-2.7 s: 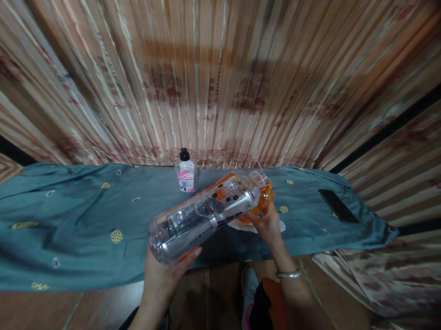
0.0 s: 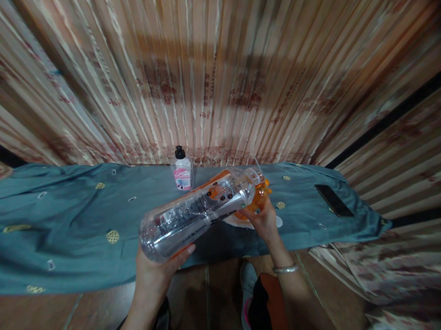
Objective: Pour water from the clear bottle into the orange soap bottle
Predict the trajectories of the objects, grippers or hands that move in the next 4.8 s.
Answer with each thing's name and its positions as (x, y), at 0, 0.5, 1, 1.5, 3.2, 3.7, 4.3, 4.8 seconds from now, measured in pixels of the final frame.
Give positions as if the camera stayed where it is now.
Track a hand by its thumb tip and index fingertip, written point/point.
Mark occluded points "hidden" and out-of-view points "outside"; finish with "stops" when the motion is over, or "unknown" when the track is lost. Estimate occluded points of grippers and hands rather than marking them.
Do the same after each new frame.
left hand: (192, 236)/(164, 214) (189, 239)/(161, 213) (184, 241)/(153, 218) (187, 242)/(154, 216) unknown

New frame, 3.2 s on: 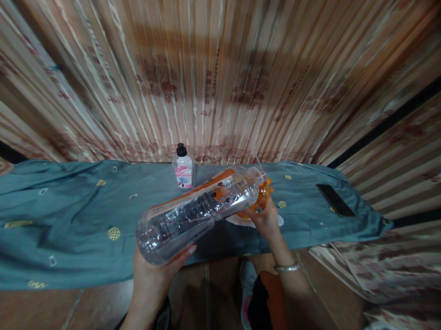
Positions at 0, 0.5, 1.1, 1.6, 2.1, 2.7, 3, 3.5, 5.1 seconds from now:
large clear plastic water bottle: hidden (196, 214) (197, 214) (196, 207) (195, 203) (196, 199) (197, 199) (195, 202) hidden

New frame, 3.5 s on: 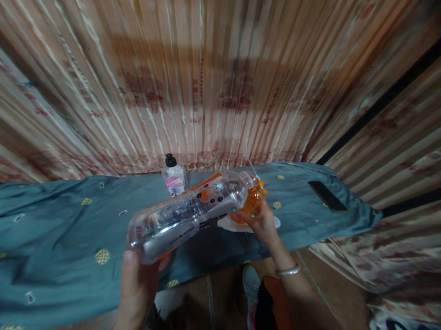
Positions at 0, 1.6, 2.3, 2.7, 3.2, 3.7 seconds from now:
large clear plastic water bottle: (187, 216) hidden (195, 220) (197, 220) (198, 223) (199, 225)

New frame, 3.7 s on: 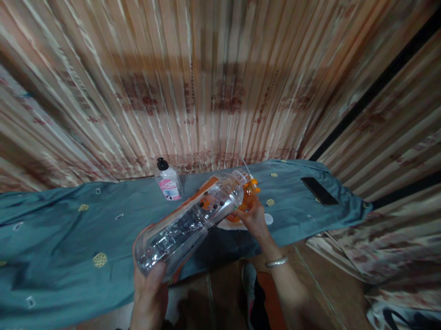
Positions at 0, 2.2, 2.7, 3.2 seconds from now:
large clear plastic water bottle: (189, 225) hidden hidden (177, 244)

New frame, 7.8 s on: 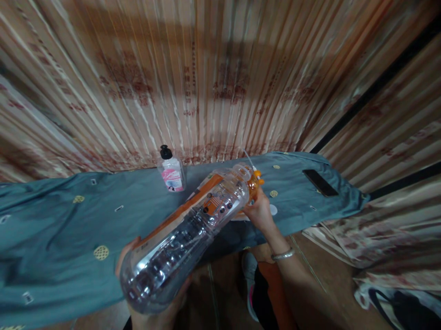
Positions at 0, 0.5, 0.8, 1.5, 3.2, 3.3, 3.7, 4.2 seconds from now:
left hand: (182, 266)/(138, 241) (184, 266)/(136, 240) (183, 266)/(136, 237) (185, 270)/(133, 242) (183, 268)/(132, 243) (182, 269)/(131, 243) (184, 270)/(131, 244) (180, 268)/(128, 241)

